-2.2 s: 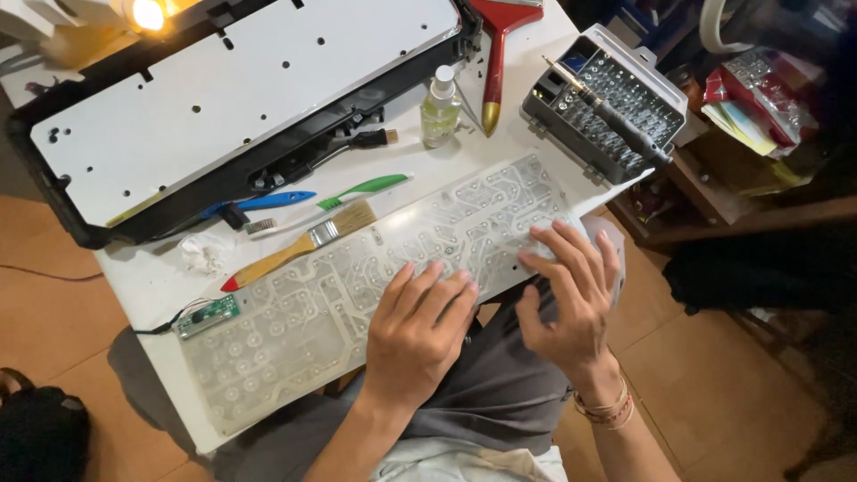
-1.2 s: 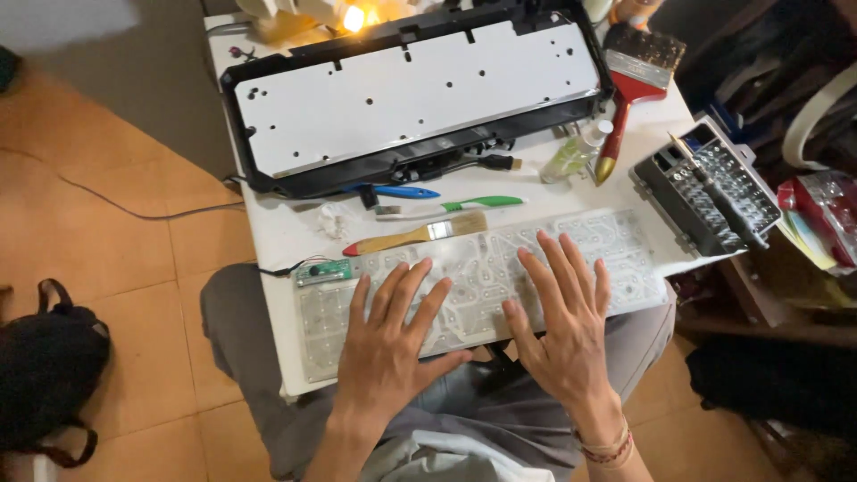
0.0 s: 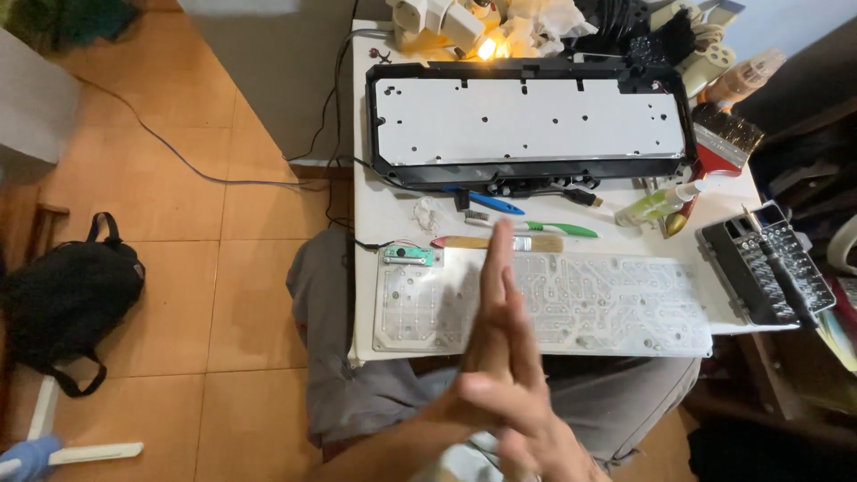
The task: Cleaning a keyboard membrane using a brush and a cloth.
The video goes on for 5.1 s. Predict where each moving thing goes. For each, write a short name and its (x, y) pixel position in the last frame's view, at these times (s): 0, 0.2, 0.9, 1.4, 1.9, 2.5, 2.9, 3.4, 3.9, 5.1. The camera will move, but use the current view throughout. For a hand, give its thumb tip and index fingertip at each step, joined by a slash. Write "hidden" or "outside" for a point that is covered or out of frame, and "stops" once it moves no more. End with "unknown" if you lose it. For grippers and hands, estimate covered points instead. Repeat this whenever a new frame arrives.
small white cloth wipe: (428, 216) (428, 216) (428, 216) (428, 216) (477, 242) (540, 278) (601, 260) (600, 248) (615, 260) (623, 267)
small clear spray bottle: (655, 205) (655, 205) (655, 205) (655, 205) (655, 205) (655, 205) (655, 205) (704, 299) (658, 314) (659, 217)
left hand: (498, 321)/(511, 252) (472, 329)/(538, 292) (442, 321)/(470, 332) (480, 345)/(488, 322) (437, 222)/(422, 207) (540, 282)/(533, 262) (609, 264)/(605, 254) (619, 254)/(607, 234) (638, 266)/(632, 244) (656, 269)/(636, 250)
right hand: (519, 330)/(516, 281) (555, 306)/(555, 254) (598, 391)/(581, 368) (464, 376)/(426, 335) (508, 264)/(503, 231) (565, 279)/(564, 271) (652, 216)/(715, 195) (744, 290)/(718, 216) (647, 301)/(667, 264) (705, 251)/(719, 221)

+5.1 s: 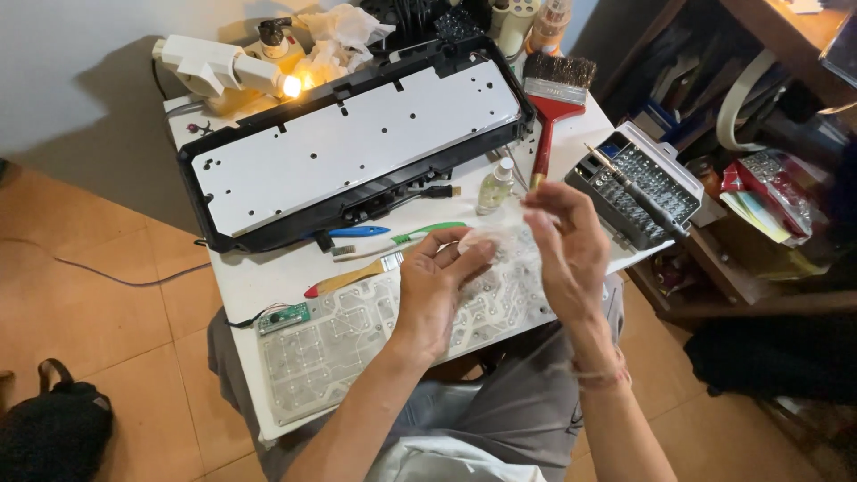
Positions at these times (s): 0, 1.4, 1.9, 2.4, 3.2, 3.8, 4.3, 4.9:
small white cloth wipe: (487, 246) hidden (567, 225) (580, 253) (583, 261) (586, 267) hidden hidden
left hand: (491, 248)/(476, 233) (534, 325)/(516, 241) (546, 335)/(513, 242) (548, 335)/(514, 242) (538, 336)/(515, 239) (533, 330)/(515, 241) (515, 318)/(515, 232) (508, 317)/(499, 215)
right hand: (527, 215)/(530, 181) (527, 312)/(537, 261) (555, 264)/(567, 228) (569, 300)/(582, 262) (557, 334)/(572, 280) (533, 308)/(551, 261) (518, 288)/(535, 245) (506, 276)/(509, 231)

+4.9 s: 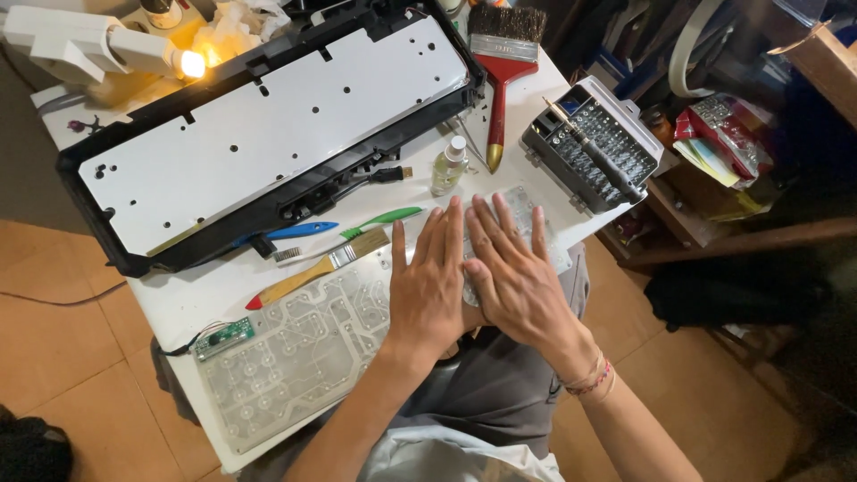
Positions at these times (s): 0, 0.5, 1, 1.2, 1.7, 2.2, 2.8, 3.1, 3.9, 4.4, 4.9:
small white cloth wipe: hidden hidden hidden hidden hidden (476, 313) (466, 320) hidden hidden (426, 329) (418, 320)
left hand: (476, 302)/(455, 196) (494, 315)/(459, 203) (476, 333)/(421, 248) (477, 329)/(421, 249) (478, 335)/(419, 248) (466, 354)/(406, 257) (445, 355)/(398, 270) (444, 354)/(396, 269) (417, 362)/(375, 275) (427, 382)/(372, 286) (400, 327)/(402, 317)
right hand: (469, 263)/(468, 211) (483, 280)/(479, 226) (455, 289)/(451, 234) (462, 327)/(453, 268) (457, 325)/(446, 266) (489, 336)/(486, 292) (466, 356)/(459, 298) (418, 343)/(414, 284) (418, 375)/(400, 354) (443, 321)/(433, 320) (438, 310)/(429, 299)

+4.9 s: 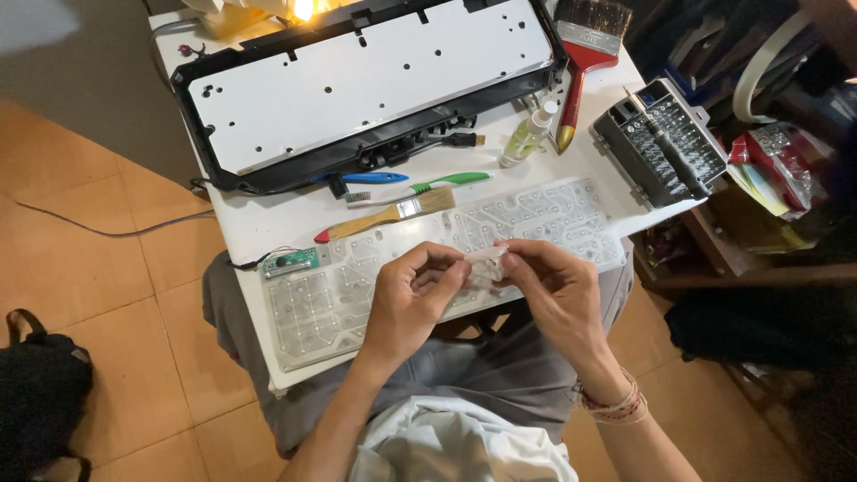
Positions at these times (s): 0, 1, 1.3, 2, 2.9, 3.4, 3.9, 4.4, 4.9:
small white cloth wipe: (485, 266) (498, 235) (481, 208) (504, 204) (507, 191) (491, 209) (497, 226) hidden hidden
small clear spray bottle: (528, 135) (537, 117) (546, 187) (561, 255) (563, 164) (526, 137) stops
left hand: (469, 268)/(469, 262) (490, 220)/(480, 211) (475, 201)/(472, 194) (501, 193)/(496, 182) (504, 187)/(498, 175) (485, 203)/(480, 192) (486, 267)/(452, 211) (471, 324)/(418, 227) (466, 315)/(414, 225)
right hand: (505, 259)/(496, 250) (510, 131)/(540, 93) (547, 199)/(537, 112) (562, 239)/(538, 186) (549, 177)/(567, 123) (538, 168)/(563, 143) (508, 235)/(507, 226) (466, 293)/(459, 241) (466, 329)/(455, 271)

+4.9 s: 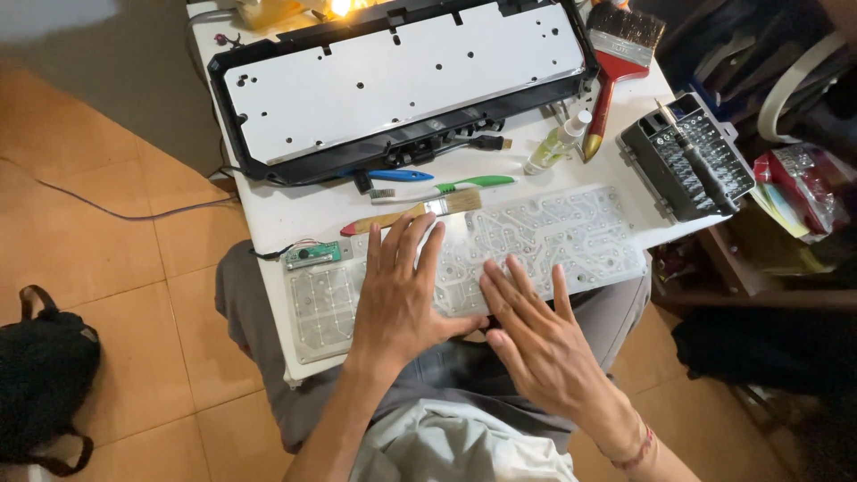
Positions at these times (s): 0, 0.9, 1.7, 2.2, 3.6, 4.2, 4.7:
left hand: (487, 318)/(441, 225) (481, 312)/(439, 227) (446, 323)/(394, 241) (445, 327)/(395, 241) (432, 338)/(371, 254) stops
right hand: (489, 331)/(480, 273) (470, 344)/(460, 282) (434, 295)/(425, 239) (421, 308)/(413, 251) (410, 317)/(404, 259) (396, 356)/(382, 292) (440, 376)/(414, 318)

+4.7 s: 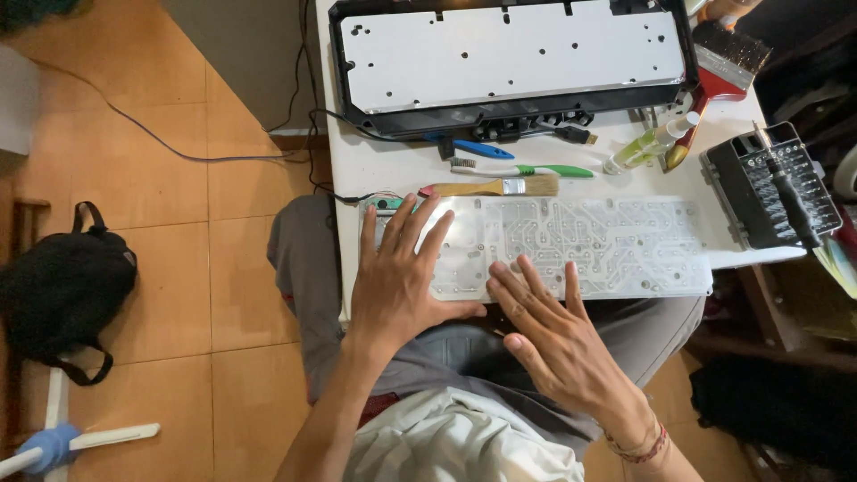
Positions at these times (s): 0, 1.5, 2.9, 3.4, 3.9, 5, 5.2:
small white cloth wipe: hidden (458, 296) (414, 260) (398, 234) (392, 245) (405, 248) (382, 259)
left hand: (488, 309)/(447, 214) (475, 308)/(418, 202) (442, 308)/(359, 222) (432, 309)/(364, 235) (426, 306)/(377, 243) (418, 306)/(386, 255) (417, 302)/(384, 256)
right hand: (506, 339)/(488, 280) (486, 304)/(458, 283) (432, 253)/(416, 262) (423, 241)/(399, 236) (418, 256)/(393, 253) (407, 252)/(403, 254) (393, 270)/(387, 273)

